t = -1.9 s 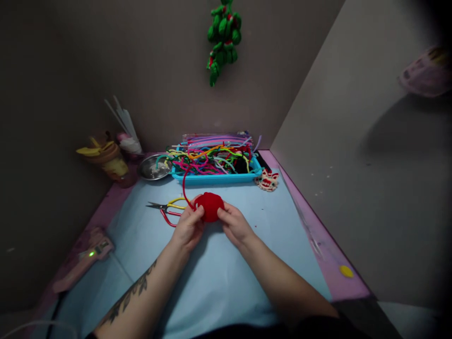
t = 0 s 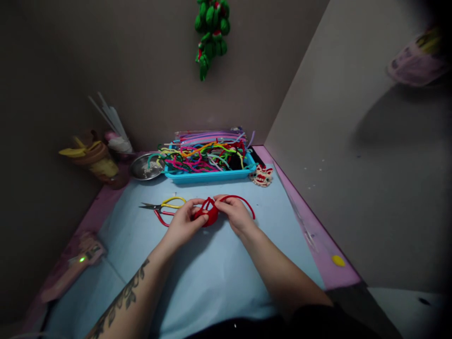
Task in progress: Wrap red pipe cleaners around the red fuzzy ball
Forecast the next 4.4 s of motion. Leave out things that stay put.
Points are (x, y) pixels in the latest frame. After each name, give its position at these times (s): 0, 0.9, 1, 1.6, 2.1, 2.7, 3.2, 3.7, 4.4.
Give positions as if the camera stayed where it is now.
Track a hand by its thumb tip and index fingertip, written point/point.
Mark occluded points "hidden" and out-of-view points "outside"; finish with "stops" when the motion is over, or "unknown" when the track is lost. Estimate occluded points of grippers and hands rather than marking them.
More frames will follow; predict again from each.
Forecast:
red fuzzy pipe-cleaner ball: (208, 214) (209, 209) (209, 209) (209, 213) (207, 206) (208, 203) (206, 202) (204, 203) (200, 209)
left hand: (212, 217)/(206, 204) (208, 214)/(209, 214) (207, 214)/(207, 219) (206, 212)/(210, 214) (202, 207)/(196, 200) (198, 202)/(203, 201) (203, 205)/(203, 199) (200, 203)/(197, 195) (193, 202)/(192, 204)
right hand: (215, 203)/(216, 203) (213, 205)/(210, 207) (211, 206)/(209, 209) (211, 205)/(211, 206) (216, 200)/(220, 193) (209, 207)/(212, 191) (206, 211)/(211, 191) (207, 212)/(208, 196) (205, 215)/(204, 203)

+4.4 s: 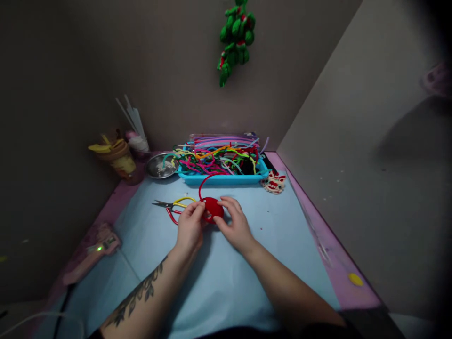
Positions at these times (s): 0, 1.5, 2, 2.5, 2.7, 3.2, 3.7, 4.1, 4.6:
red fuzzy pipe-cleaner ball: (212, 210) (211, 203) (210, 203) (217, 203) (220, 204) (218, 206) (217, 206) (216, 205) (220, 216)
left hand: (207, 202)/(205, 205) (219, 213)/(202, 191) (219, 211)/(199, 190) (215, 207)/(197, 186) (216, 209)/(203, 187) (213, 204)/(202, 190) (212, 205)/(199, 188) (214, 206)/(200, 188) (225, 221)/(213, 193)
right hand: (216, 217)/(216, 204) (220, 212)/(215, 209) (221, 212)/(216, 208) (228, 200)/(223, 197) (227, 201)/(221, 197) (225, 208)/(221, 198) (225, 210)/(220, 197) (224, 210)/(221, 197) (223, 206)/(224, 207)

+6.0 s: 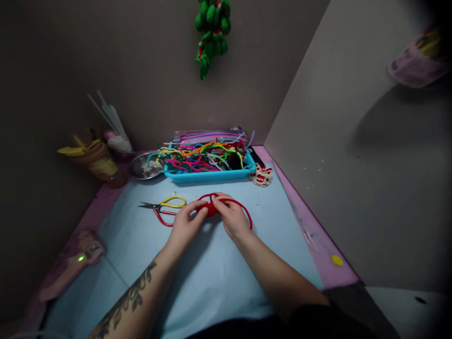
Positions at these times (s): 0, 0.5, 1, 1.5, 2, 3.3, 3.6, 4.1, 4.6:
red fuzzy pipe-cleaner ball: (210, 206) (209, 206) (195, 199) (192, 198) (206, 206) (197, 197) (204, 201) (205, 203) (197, 200)
left hand: (207, 209)/(208, 203) (207, 208)/(207, 211) (195, 202)/(195, 205) (191, 200)/(192, 204) (204, 208)/(203, 211) (200, 206)/(202, 207) (204, 209)/(205, 209) (207, 213)/(209, 211) (201, 211)/(203, 209)
right hand: (215, 200)/(214, 201) (212, 203)/(213, 202) (229, 193)/(230, 189) (212, 206)/(211, 203) (224, 195)/(223, 196) (215, 203)/(211, 200) (216, 203)/(212, 201) (216, 207)/(211, 197) (204, 217)/(201, 201)

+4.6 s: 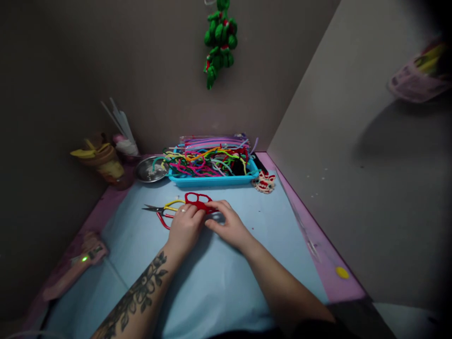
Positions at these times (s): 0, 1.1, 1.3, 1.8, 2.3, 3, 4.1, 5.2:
red fuzzy pipe-cleaner ball: (201, 204) (206, 206) (202, 204) (205, 205) (203, 204) (213, 213) (209, 215) (206, 207)
right hand: (207, 221)/(204, 206) (222, 207)/(215, 207) (227, 208)/(215, 206) (217, 209)/(215, 208) (207, 217)/(209, 201) (226, 200)/(226, 197) (216, 208)/(211, 209) (209, 212)/(207, 209)

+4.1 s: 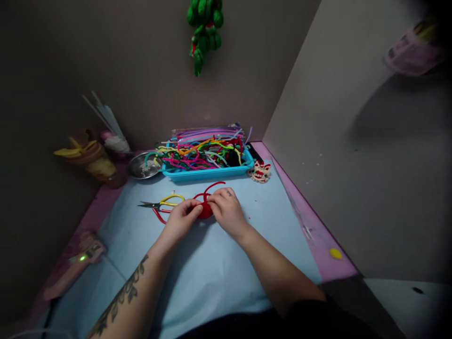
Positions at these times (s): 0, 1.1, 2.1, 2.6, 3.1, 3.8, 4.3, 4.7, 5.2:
red fuzzy pipe-cleaner ball: (205, 208) (201, 201) (207, 210) (205, 208) (204, 208) (199, 207) (201, 201) stops
right hand: (211, 201)/(206, 202) (204, 206)/(202, 202) (210, 200)/(209, 202) (213, 202)/(209, 204) (214, 197)/(211, 203) (220, 191)/(219, 195) (208, 205)/(202, 204) (206, 203)/(205, 209) (205, 203)/(208, 209)

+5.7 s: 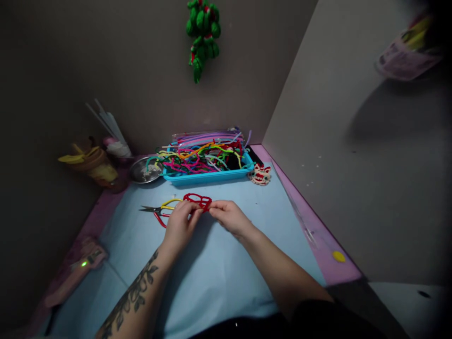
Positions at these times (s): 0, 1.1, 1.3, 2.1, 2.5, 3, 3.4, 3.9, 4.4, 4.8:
red fuzzy pipe-cleaner ball: (201, 203) (207, 210) (206, 215) (198, 202) (197, 200) (192, 197) (206, 201) (205, 202) (203, 198) (201, 199)
left hand: (201, 210)/(201, 213) (197, 208)/(197, 203) (197, 208)/(200, 206) (203, 209)/(195, 208) (206, 210)/(196, 212) (200, 207)/(193, 204) (206, 213)/(204, 197) (200, 205)/(203, 204) (201, 205)/(203, 205) (207, 211)/(207, 208)
right hand: (208, 210)/(205, 212) (212, 208)/(214, 200) (211, 210)/(213, 204) (211, 207)/(206, 203) (209, 209)/(205, 205) (208, 208)/(215, 194) (208, 211)/(211, 190) (206, 214)/(206, 196) (208, 209)/(208, 195) (212, 207)/(207, 199)

